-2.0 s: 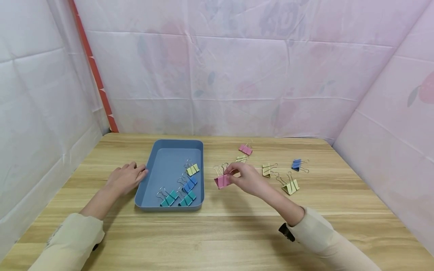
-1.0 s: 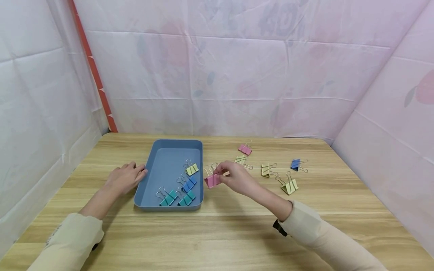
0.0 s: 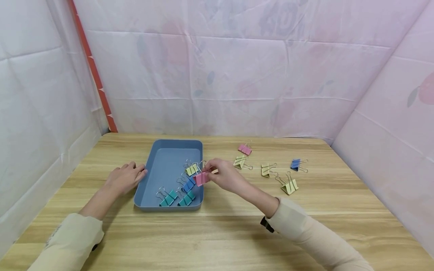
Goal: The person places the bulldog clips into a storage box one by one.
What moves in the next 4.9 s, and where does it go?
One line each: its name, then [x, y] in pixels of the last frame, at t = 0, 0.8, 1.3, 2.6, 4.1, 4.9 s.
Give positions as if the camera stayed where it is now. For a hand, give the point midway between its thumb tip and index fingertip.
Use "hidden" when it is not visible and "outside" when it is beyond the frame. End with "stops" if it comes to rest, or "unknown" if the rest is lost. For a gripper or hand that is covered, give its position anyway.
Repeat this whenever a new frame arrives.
large pink bulldog clip: [201, 179] [192, 178] [186, 177] [173, 186] [177, 196] [177, 197]
right hand: [211, 176] [201, 174] [194, 174] [180, 182] [189, 188] unknown

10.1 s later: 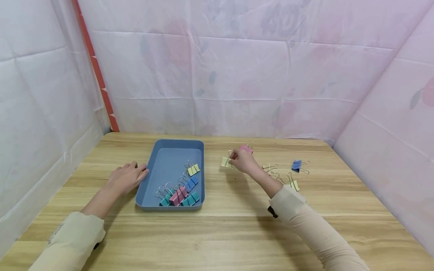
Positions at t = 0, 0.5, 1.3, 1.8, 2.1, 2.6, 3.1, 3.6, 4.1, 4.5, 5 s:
yellow bulldog clip: [227, 163] [223, 161] [218, 160] [211, 159] [204, 161] [196, 163] [192, 167] [187, 173] [183, 178] stops
right hand: [237, 162] [232, 161] [227, 159] [220, 158] [213, 159] [205, 162] [201, 166] [195, 171] [189, 171] [190, 167] [199, 164]

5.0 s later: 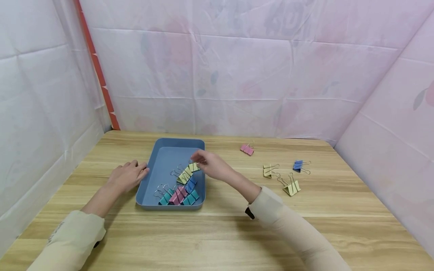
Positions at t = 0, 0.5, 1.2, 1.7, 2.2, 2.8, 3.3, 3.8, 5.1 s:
right hand: [200, 163] [217, 161] [247, 166] [272, 165] [288, 166] [303, 172] [305, 181] [301, 186] [305, 186]

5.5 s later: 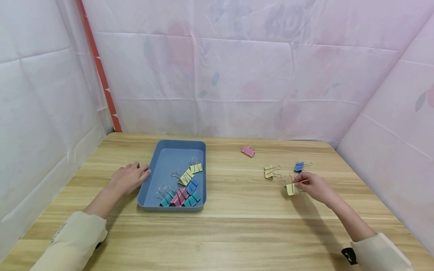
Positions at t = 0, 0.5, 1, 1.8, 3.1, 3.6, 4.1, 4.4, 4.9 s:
yellow bulldog clip: [292, 189] [285, 188] [278, 186] [266, 184] [251, 181] [246, 180] [237, 178] [232, 177] [222, 174]
right hand: [303, 187] [296, 185] [290, 182] [278, 179] [263, 176] [256, 175] [248, 173] [242, 172] [232, 169]

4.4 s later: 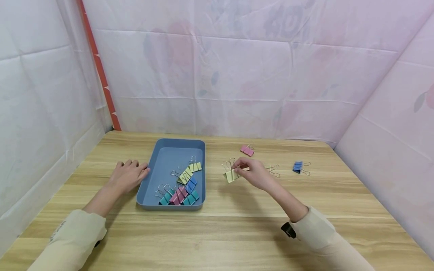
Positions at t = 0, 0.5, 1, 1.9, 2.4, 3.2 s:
yellow bulldog clip: [231, 176] [221, 173] [211, 171] [197, 168] [191, 167] hidden
right hand: [241, 171] [231, 168] [219, 167] [203, 164] [198, 161] unknown

